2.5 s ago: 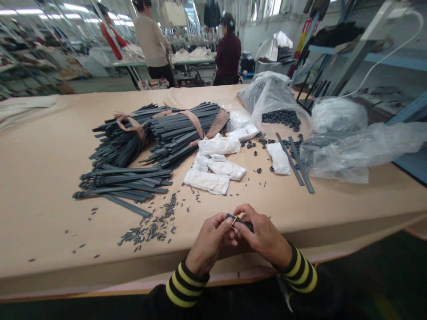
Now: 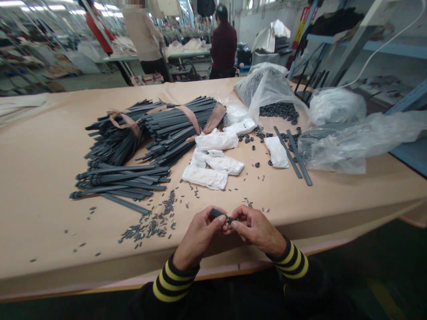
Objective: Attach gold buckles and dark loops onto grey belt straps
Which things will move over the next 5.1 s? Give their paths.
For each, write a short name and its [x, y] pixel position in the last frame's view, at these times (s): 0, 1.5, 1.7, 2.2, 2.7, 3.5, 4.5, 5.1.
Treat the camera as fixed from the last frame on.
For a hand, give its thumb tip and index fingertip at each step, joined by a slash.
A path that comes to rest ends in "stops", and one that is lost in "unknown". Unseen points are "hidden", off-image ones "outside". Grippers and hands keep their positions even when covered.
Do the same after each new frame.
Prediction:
grey belt strap: [219, 214] [242, 212] [233, 218] [232, 226] [228, 219] [226, 219] [226, 228] [233, 230]
gold buckle: [227, 219] [223, 220] [227, 221] [234, 226] [233, 225] [234, 228] [238, 230] [241, 221]
left hand: [227, 217]/[227, 218] [222, 219]/[219, 222] [227, 220]/[222, 224] [232, 224]/[229, 227] [236, 221]/[235, 224] [232, 220]/[235, 227] [240, 230]/[238, 232] [228, 226]/[240, 224]
right hand: [231, 225]/[232, 222] [248, 215]/[248, 217] [240, 222]/[237, 221] [241, 230]/[239, 229] [241, 231]/[234, 226] [237, 229]/[230, 230] [236, 236]/[242, 229] [240, 229]/[243, 228]

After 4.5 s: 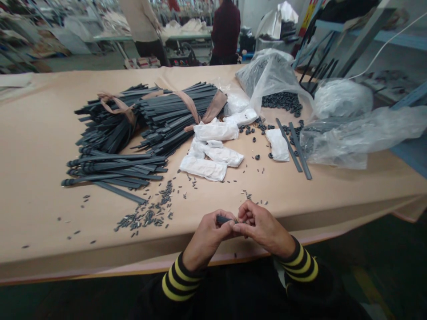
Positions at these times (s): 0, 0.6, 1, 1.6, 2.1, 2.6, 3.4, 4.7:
grey belt strap: [223, 220] [231, 221] [238, 232] [233, 214] [252, 189] [241, 186] [256, 176] [256, 181]
gold buckle: [236, 221] [239, 212] [229, 225] [224, 210] [222, 191] [221, 189] [225, 196] [226, 198]
dark belt loop: [258, 157] [258, 157] [258, 157] [258, 157] [256, 154] [246, 176] [237, 189] [233, 195]
left hand: [237, 221]/[236, 223] [226, 217]/[238, 216] [236, 230]/[230, 226] [230, 210]/[224, 213] [232, 190]/[229, 198] [230, 188]/[227, 195] [232, 195]/[228, 201] [231, 196]/[233, 200]
right hand: [233, 227]/[240, 220] [238, 220]/[241, 219] [236, 229]/[237, 227] [237, 216]/[238, 217] [254, 153]/[257, 158] [242, 181]/[249, 180] [238, 195]/[241, 194] [232, 199]/[231, 196]

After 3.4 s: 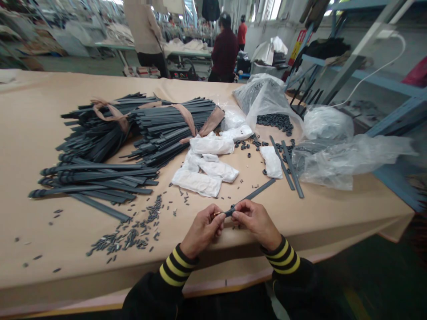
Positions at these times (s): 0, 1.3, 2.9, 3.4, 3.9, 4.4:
grey belt strap: [252, 195] [252, 199] hidden hidden [89, 190] [89, 190]
grey belt strap: [282, 164] [282, 164] [282, 164] [282, 164] [280, 156] [243, 205]
left hand: [227, 214]/[223, 221] [226, 214]/[228, 218] [229, 226]/[230, 224] unknown
right hand: [233, 214]/[236, 212] [226, 218]/[226, 215] [224, 230]/[230, 240] [263, 185]/[262, 189] [285, 174]/[286, 173] [251, 226]/[254, 231]

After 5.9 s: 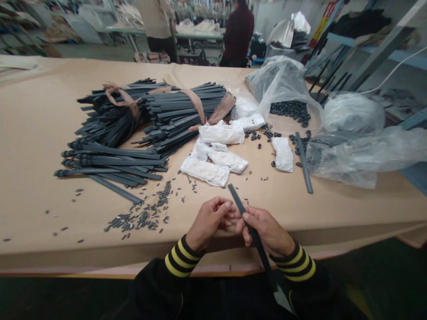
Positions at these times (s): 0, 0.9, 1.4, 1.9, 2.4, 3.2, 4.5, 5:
grey belt strap: [257, 240] [254, 224] [258, 246] [255, 248] [249, 228] [260, 241] [232, 210] [242, 201]
left hand: [235, 205]/[235, 209] [226, 204]/[223, 215] [224, 196]/[219, 204] [224, 194]/[223, 200] [222, 197]/[222, 197] [221, 192]/[221, 190] [230, 196]/[228, 197] [240, 204]/[244, 204]
right hand: [244, 211]/[239, 214] [264, 233]/[257, 232] [241, 212]/[230, 211] [238, 207]/[228, 210] [233, 212]/[231, 212] [241, 203]/[234, 203] [234, 211]/[233, 214] [242, 200]/[241, 204]

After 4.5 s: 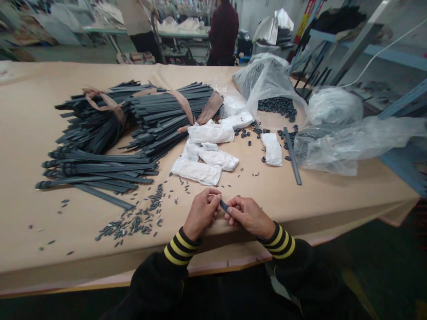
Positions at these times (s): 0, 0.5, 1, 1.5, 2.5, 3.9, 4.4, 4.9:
grey belt strap: [225, 207] [234, 198] [275, 209] [278, 212] [250, 197] [246, 208] [249, 207] [247, 203]
dark belt loop: [264, 159] [264, 159] [264, 159] [258, 168] [243, 193] [244, 207] [248, 206] hidden
left hand: [223, 195]/[221, 196] [233, 201]/[237, 201] [259, 160]/[262, 161] [265, 158]/[267, 162] [245, 195]/[243, 198] [244, 205]/[246, 204] [248, 205]/[248, 204] [243, 199]/[240, 206]
right hand: [227, 208]/[226, 211] [234, 197]/[233, 201] [271, 180]/[268, 182] [273, 180]/[271, 183] [254, 200]/[255, 211] [250, 209]/[255, 220] [252, 199]/[247, 209] [241, 202]/[239, 203]

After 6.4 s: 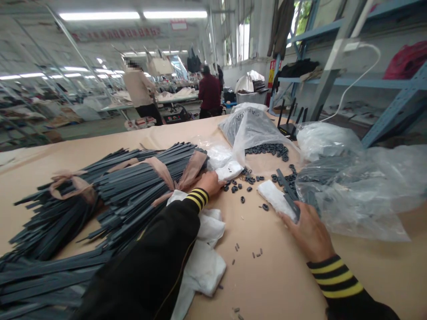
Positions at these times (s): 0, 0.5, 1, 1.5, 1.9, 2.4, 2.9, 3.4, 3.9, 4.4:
grey belt strap: [292, 205] [292, 210] [289, 209] [287, 207] [292, 206] [295, 204] [291, 206] [305, 208] [298, 279] outside
white paper packet of buckles: [229, 171] [242, 187] [241, 187] [249, 176] [224, 173] stops
gold buckle: hidden hidden hidden hidden hidden hidden hidden [236, 225] [240, 215] outside
handful of gold buckles and dark loops: hidden hidden hidden hidden [244, 195] [257, 200] [257, 227] [265, 284] [267, 297] [267, 297]
left hand: [225, 181]/[216, 178] [219, 181]/[215, 180] [241, 172]/[237, 177] [253, 191]/[243, 174] [223, 176]/[225, 164] [264, 194]/[268, 194] [259, 205]/[254, 199] [253, 258]/[256, 242] [243, 221]/[241, 218] [267, 319]/outside
right hand: [283, 213]/[293, 204] [283, 214]/[290, 205] [281, 215]/[290, 204] [284, 217]/[288, 204] [289, 216]/[292, 204] [291, 213]/[296, 203] [288, 213]/[293, 205] [304, 213]/[304, 208] [310, 296]/[307, 310] outside

